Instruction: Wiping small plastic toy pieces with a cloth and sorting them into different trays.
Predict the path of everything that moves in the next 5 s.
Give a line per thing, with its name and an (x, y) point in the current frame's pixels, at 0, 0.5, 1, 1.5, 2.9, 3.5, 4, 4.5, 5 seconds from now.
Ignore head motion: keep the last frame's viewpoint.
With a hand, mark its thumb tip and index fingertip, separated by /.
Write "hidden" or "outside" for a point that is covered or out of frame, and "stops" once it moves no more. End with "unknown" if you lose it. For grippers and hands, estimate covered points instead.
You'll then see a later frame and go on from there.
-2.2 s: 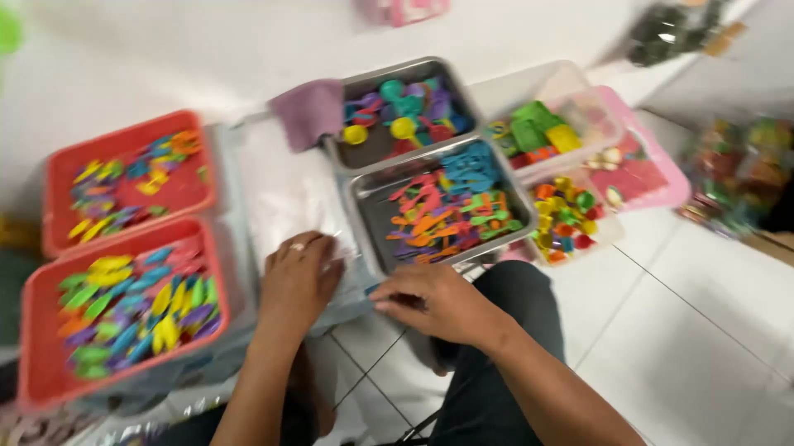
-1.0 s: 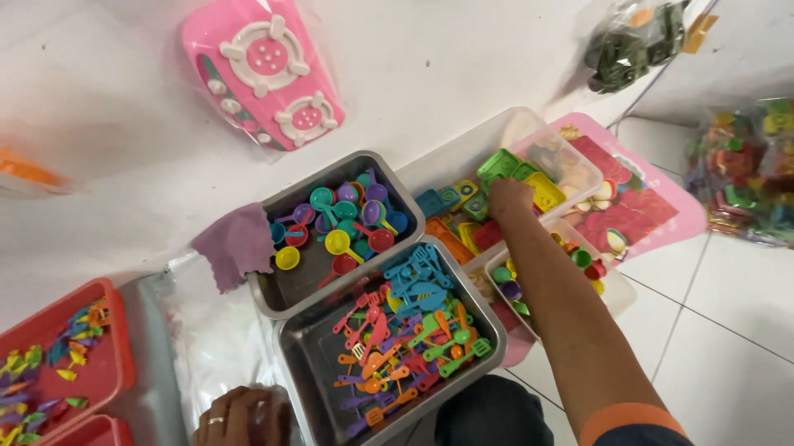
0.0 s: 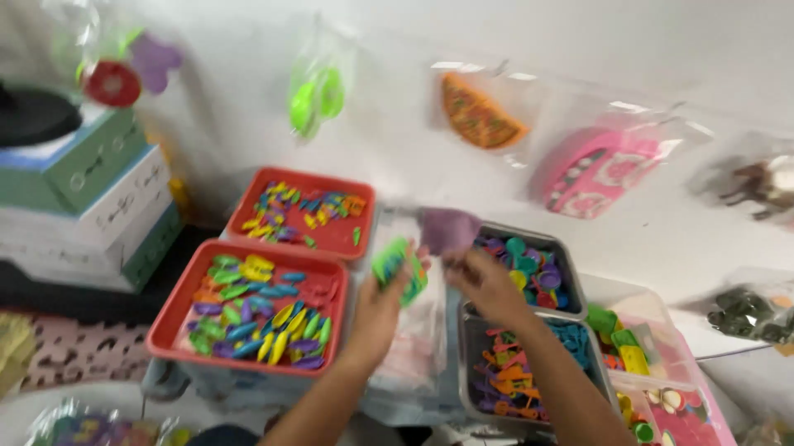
purple cleaning cloth: (448, 230) (450, 232) (494, 274) (437, 284) (433, 322) (449, 295) (453, 315) (462, 301) (422, 314)
green toy stove: (398, 269) (370, 265) (413, 289) (407, 267) (407, 281) (427, 292) (425, 296) (424, 299) (401, 273)
left hand: (407, 266)/(410, 248) (374, 253)/(383, 239) (399, 267)/(420, 250) (413, 277)/(422, 262) (374, 275)/(419, 237) (413, 280)/(442, 250) (432, 288)/(454, 264) (448, 312)/(454, 300) (393, 255)/(416, 241)
right hand: (444, 279)/(448, 268) (458, 238)/(465, 239) (494, 285)/(508, 268) (437, 328)/(434, 284) (423, 330)/(428, 310) (446, 321)/(442, 290) (442, 331)/(447, 303) (443, 318)/(451, 293) (427, 325)/(417, 285)

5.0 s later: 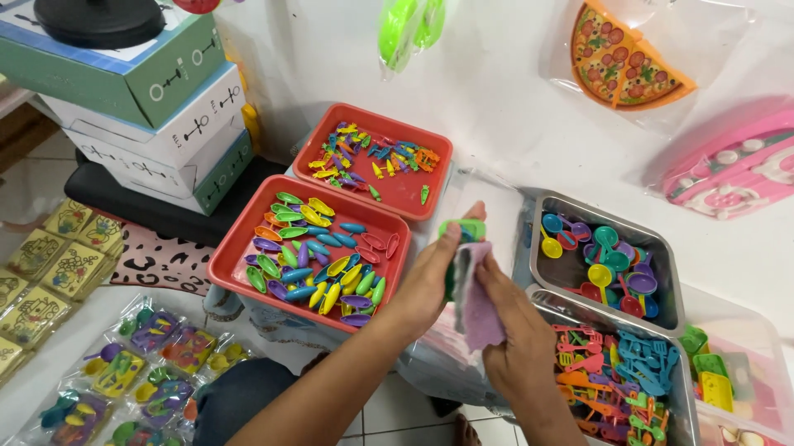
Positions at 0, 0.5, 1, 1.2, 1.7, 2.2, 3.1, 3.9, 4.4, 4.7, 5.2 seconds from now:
purple cleaning cloth: (476, 297) (439, 316) (505, 285) (542, 269) (499, 288) (556, 263) (493, 289) (495, 282) (498, 292) (511, 302) (485, 308)
green toy stove: (459, 248) (443, 240) (478, 295) (482, 282) (466, 275) (455, 269) (484, 248) (478, 277) (475, 294) (476, 274) (478, 264)
left hand: (452, 226)/(483, 209) (393, 215)/(456, 206) (501, 296)/(510, 294) (499, 280)/(505, 246) (450, 241)/(474, 219) (429, 223)/(467, 230) (464, 243)/(508, 232) (480, 257)/(515, 262) (473, 250)/(508, 248) (461, 233)/(498, 232) (459, 234)/(496, 231)
right hand: (482, 314)/(477, 265) (439, 337)/(439, 294) (501, 312)/(507, 263) (534, 296)/(540, 268) (473, 310)/(476, 292) (586, 277)/(581, 259) (480, 318)/(477, 282) (490, 316)/(488, 272) (514, 318)/(500, 270) (502, 315)/(511, 278) (486, 334)/(483, 291)

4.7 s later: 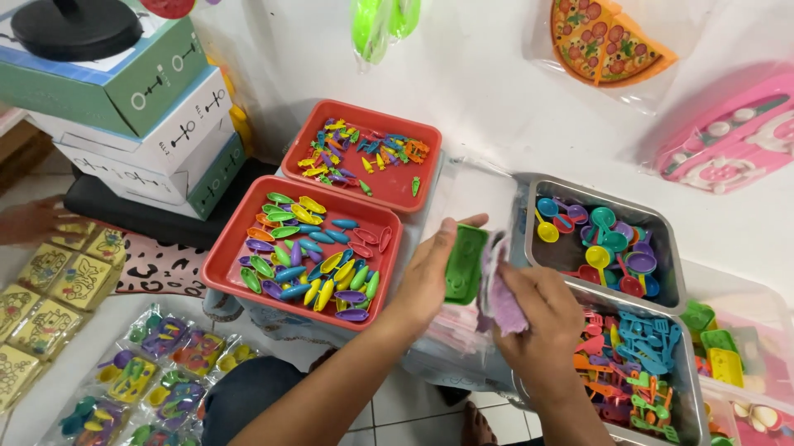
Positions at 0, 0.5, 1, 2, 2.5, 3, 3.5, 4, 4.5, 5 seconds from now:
purple cleaning cloth: (501, 290) (477, 298) (470, 297) (477, 291) (478, 280) (465, 307) (481, 291) (516, 265) (494, 261) (453, 278)
green toy stove: (464, 264) (466, 253) (475, 246) (453, 252) (455, 252) (458, 256) (446, 246) (474, 283) (456, 260) (436, 234)
left hand: (446, 223)/(486, 219) (444, 224)/(484, 219) (445, 226)/(491, 217) (426, 220)/(470, 207) (439, 227)/(481, 218) (443, 233)/(478, 235) (428, 219)/(452, 208) (474, 258)/(500, 245) (452, 243)/(491, 221) (392, 214)/(441, 185)
right hand: (494, 304)/(499, 266) (480, 324)/(473, 281) (474, 323)/(454, 281) (482, 295)/(470, 255) (485, 309)/(469, 262) (470, 324)/(449, 289) (473, 305)/(477, 264) (520, 295)/(516, 254) (467, 306)/(475, 242) (436, 336)/(429, 275)

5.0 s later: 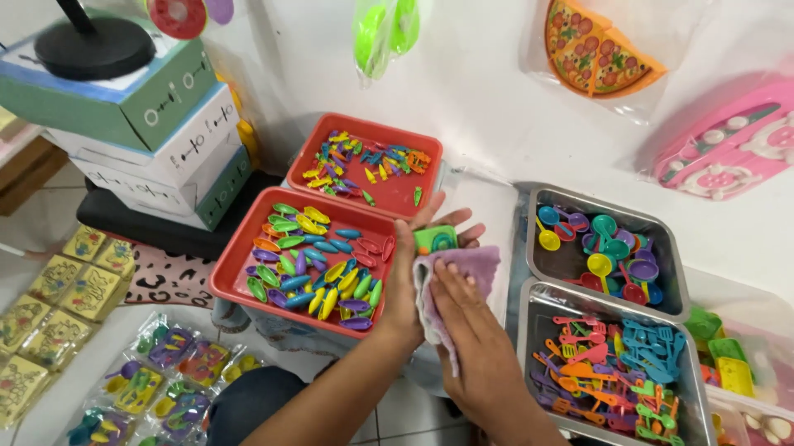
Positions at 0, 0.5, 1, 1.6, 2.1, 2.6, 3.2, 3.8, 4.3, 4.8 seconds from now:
purple cleaning cloth: (454, 285) (461, 292) (438, 305) (468, 299) (482, 279) (595, 263) (581, 298) (515, 296) (499, 291) (526, 315)
green toy stove: (435, 242) (458, 249) (422, 242) (464, 254) (464, 261) (465, 266) (468, 250) (471, 238) stops
left hand: (393, 223)/(441, 194) (426, 243)/(480, 221) (384, 223)/(431, 186) (435, 237)/(493, 215) (445, 247)/(478, 224) (482, 246)/(480, 229) (557, 239)/(555, 219) (508, 282)/(508, 279) (509, 283)/(497, 264) (501, 322)/(487, 326)
right hand: (439, 343)/(430, 282) (456, 339)/(451, 279) (432, 355)/(427, 299) (454, 325)/(474, 261) (457, 319)/(465, 264) (648, 241)/(644, 252) (601, 281)/(595, 264) (539, 300)/(534, 280) (531, 280)/(531, 281) (551, 286)/(550, 282)

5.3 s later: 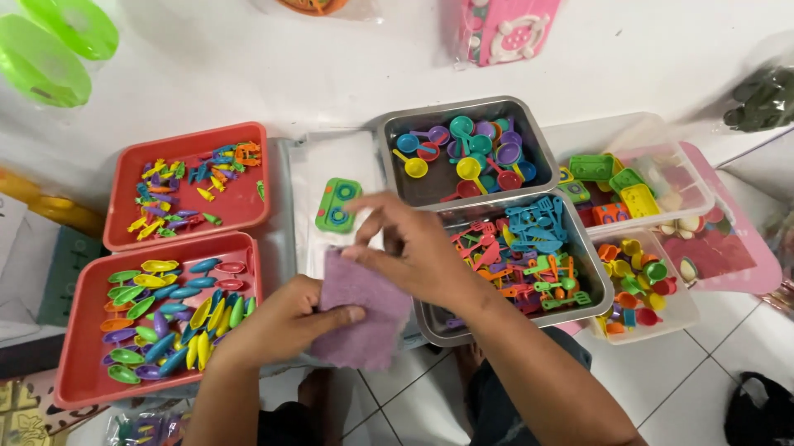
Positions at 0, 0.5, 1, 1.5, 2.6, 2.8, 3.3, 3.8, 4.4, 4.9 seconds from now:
purple cleaning cloth: (362, 310) (230, 214) (260, 224) (265, 231) (275, 232) (260, 254) (306, 257) (312, 265) (291, 244) (340, 270)
small orange toy pot: hidden hidden hidden hidden (328, 200) (295, 222) (360, 230) (312, 245) (352, 231) (332, 251)
left hand: (353, 320)/(355, 330) (219, 215)/(221, 212) (247, 232)/(250, 218) (253, 237)/(258, 210) (280, 244)/(286, 266) (277, 262)/(275, 277) (302, 277)/(307, 264) (293, 244)/(307, 246) (288, 273)/(289, 297) (332, 259)/(346, 256)
right hand: (351, 259)/(348, 210) (447, 177)/(427, 218) (459, 215)/(463, 227) (633, 273)/(627, 263) (328, 220)/(323, 182) (294, 248)/(302, 204) (351, 262)/(358, 207) (317, 253)/(302, 232) (348, 253)/(348, 205) (322, 277)/(308, 229)

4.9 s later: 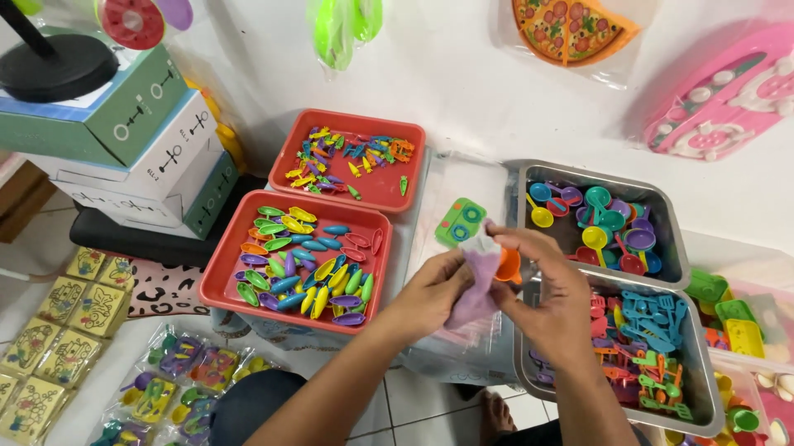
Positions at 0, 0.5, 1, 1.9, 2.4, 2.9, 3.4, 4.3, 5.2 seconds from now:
purple cleaning cloth: (476, 282) (454, 284) (474, 261) (504, 250) (485, 251) (484, 253) (436, 212) (400, 198) (432, 216)
small orange toy pot: (507, 265) (467, 287) hidden hidden (498, 250) (512, 246) (496, 269) (482, 261) (482, 261)
left hand: (473, 270)/(487, 272) (467, 261)/(480, 275) (462, 257)/(461, 262) (464, 255)/(482, 217) (467, 258)/(490, 247) (466, 259)/(488, 261) (409, 206)/(417, 192) (365, 182)/(380, 183) (397, 195)/(414, 194)
right hand: (482, 284)/(495, 237) (465, 314)/(466, 274) (477, 294)/(490, 253) (512, 265)/(520, 234) (484, 272)/(499, 232) (503, 259)/(510, 218) (498, 298)/(491, 254) (667, 314)/(668, 297) (718, 302)/(720, 293)

